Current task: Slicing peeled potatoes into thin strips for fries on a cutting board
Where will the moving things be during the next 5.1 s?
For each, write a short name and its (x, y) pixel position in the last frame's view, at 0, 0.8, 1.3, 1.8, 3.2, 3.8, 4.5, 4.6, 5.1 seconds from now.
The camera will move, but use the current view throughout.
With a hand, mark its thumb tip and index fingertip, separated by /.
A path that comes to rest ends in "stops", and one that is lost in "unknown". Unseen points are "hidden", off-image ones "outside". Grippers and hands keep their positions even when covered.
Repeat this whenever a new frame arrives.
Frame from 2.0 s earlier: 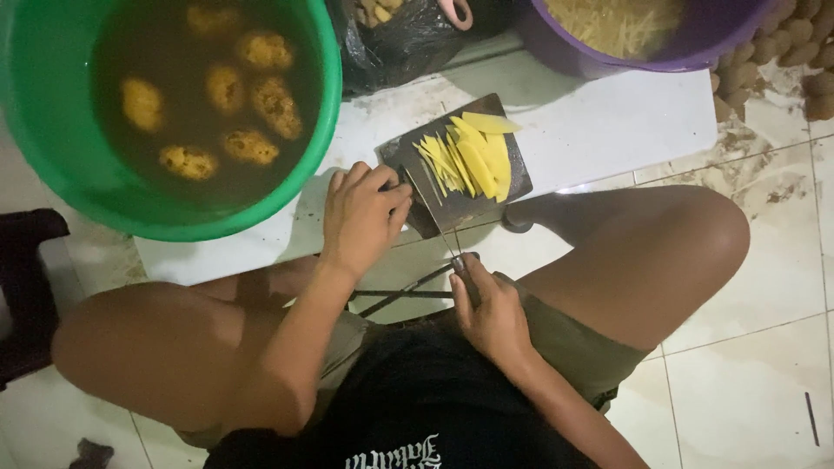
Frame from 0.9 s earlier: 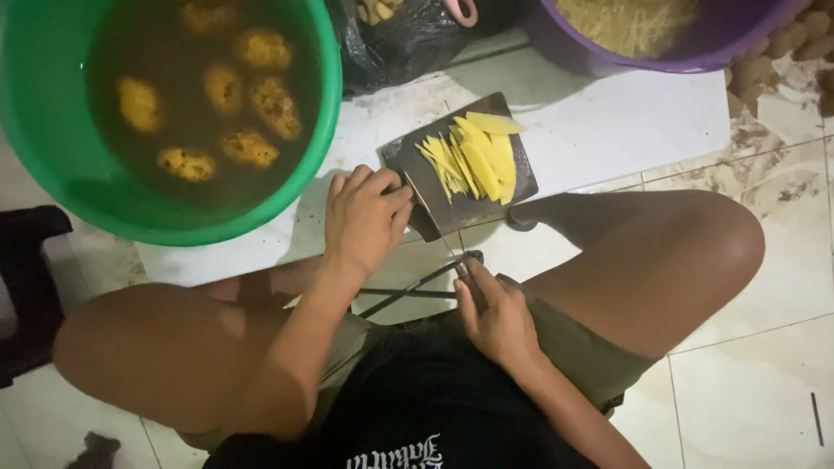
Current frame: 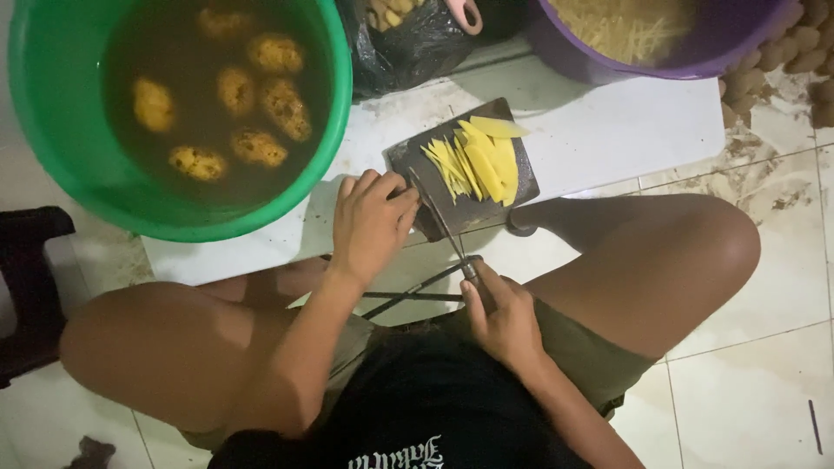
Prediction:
kitchen knife with dark handle: (455, 246) (454, 245) (460, 246) (454, 245) (468, 240) (474, 256) (582, 135) (547, 111) (540, 104)
left hand: (417, 196)/(416, 195) (416, 198)/(413, 194) (420, 199)/(416, 198) (413, 198)/(412, 195) (429, 212)/(424, 190) (454, 226)/(430, 189) (444, 172)/(449, 156) (444, 173)/(450, 159) (434, 169)/(443, 145)
right hand: (464, 286)/(471, 260) (466, 287)/(468, 266) (463, 283)/(469, 259) (464, 285)/(467, 261) (480, 279)/(484, 249) (487, 299)/(490, 265) (600, 215)/(616, 163) (566, 182)/(578, 131) (549, 160)/(556, 118)

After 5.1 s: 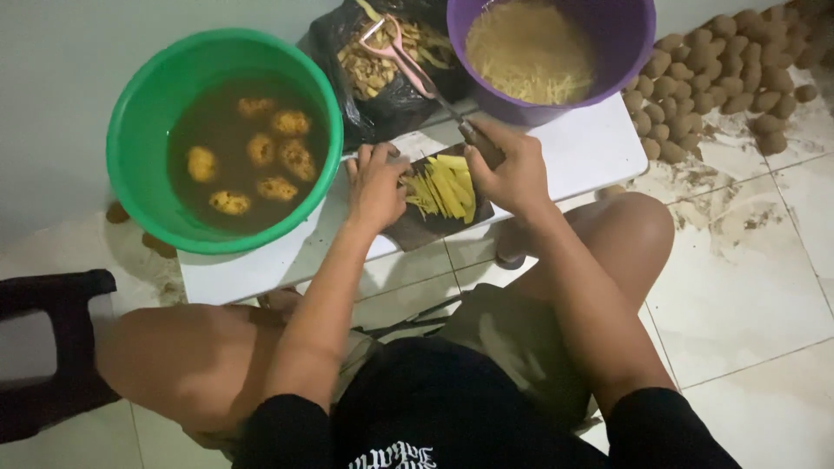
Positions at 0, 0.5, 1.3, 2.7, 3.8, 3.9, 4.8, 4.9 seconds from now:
kitchen knife with dark handle: (453, 115) (468, 108) (458, 149) (438, 225) stops
pile of potato strips and slices: (443, 189) (443, 189) (443, 189) (443, 189) (444, 168) stops
narrow potato slice: hidden (405, 184) (395, 178) (387, 199) (394, 194) (397, 194) (396, 188) (396, 187)
left hand: (403, 188)/(409, 170) (405, 186)/(403, 181) (374, 182)/(376, 175) (374, 189)/(386, 192) (388, 180)/(394, 175) (393, 179)/(396, 172) (406, 199)/(398, 191) (406, 199)/(398, 189)
right hand: (469, 154)/(468, 123) (482, 143)/(484, 116) (477, 178)/(474, 167) (451, 258)/(454, 236) stops

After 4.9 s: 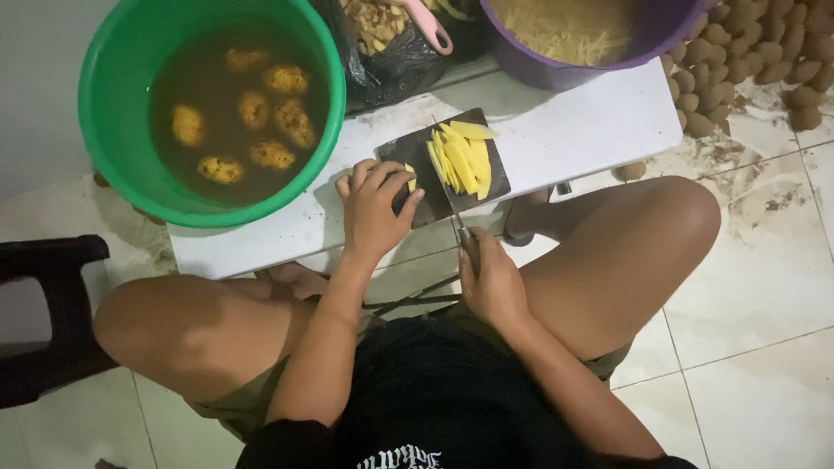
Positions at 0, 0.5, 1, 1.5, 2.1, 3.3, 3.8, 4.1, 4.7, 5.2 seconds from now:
kitchen knife with dark handle: (456, 218) (462, 219) (468, 211) (458, 225) (455, 228) (448, 238) stops
left hand: (421, 190)/(412, 178) (471, 187)/(442, 168) (427, 152)/(432, 136) (419, 202)/(409, 196) (423, 196)/(410, 196) (405, 181)/(403, 186) (406, 182)/(400, 185) (410, 188)/(402, 187) stops
right hand: (462, 252)/(471, 229) (465, 254)/(476, 228) (474, 249)/(481, 227) (466, 256)/(470, 237) (463, 258)/(468, 241) stops

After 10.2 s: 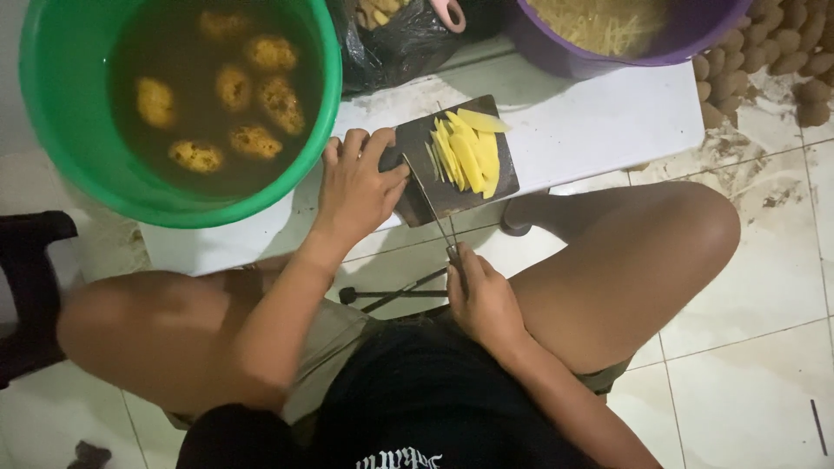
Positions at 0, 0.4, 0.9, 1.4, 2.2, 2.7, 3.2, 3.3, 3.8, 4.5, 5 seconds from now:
kitchen knife with dark handle: (443, 233) (443, 234) (456, 230) (444, 230) (455, 232) (465, 218) (462, 220) (463, 222) (502, 211) stops
narrow potato slice: hidden hidden hidden (414, 173) (422, 176) (430, 155) (429, 149) hidden hidden hidden hidden
left hand: (403, 177)/(403, 175) (402, 177)/(401, 176) (406, 176)/(404, 175) (401, 176)/(399, 177) (399, 174)/(399, 173) (423, 196)/(422, 163) (447, 187)/(425, 156) (445, 179)/(424, 152) (437, 182)/(437, 165) (454, 157)/(472, 157) (458, 157)/(474, 157)
right hand: (452, 269)/(458, 246) (450, 271)/(457, 247) (463, 270)/(471, 246) (453, 267)/(457, 244) (462, 275)/(471, 249) (471, 261)/(477, 236) (470, 262)/(476, 237) (471, 264)/(477, 239) (510, 252)/(507, 228) stops

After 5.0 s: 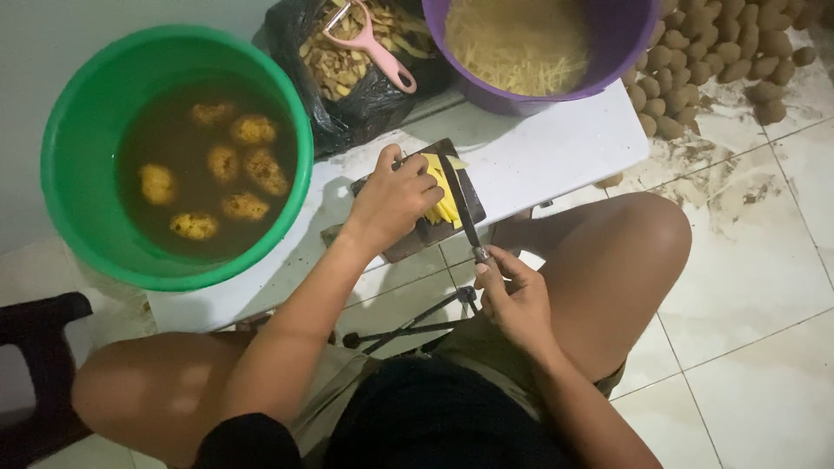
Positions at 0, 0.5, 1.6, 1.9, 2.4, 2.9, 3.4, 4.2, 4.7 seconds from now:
kitchen knife with dark handle: (472, 233) (461, 238) (435, 254) (431, 260) (427, 264) (422, 266) (417, 266) (417, 263) (433, 260)
left hand: (424, 195)/(438, 193) (383, 205)/(392, 212) (385, 220)/(381, 210) (384, 217)/(381, 209) (381, 220)/(382, 213) (379, 218)/(383, 214) stops
right hand: (483, 269)/(477, 251) (475, 272)/(466, 258) (453, 286)/(452, 267) (443, 293)/(445, 271) (437, 297)/(443, 279) (429, 293)/(436, 275) (424, 292)/(430, 275) (423, 290)/(429, 271) (439, 294)/(445, 277)

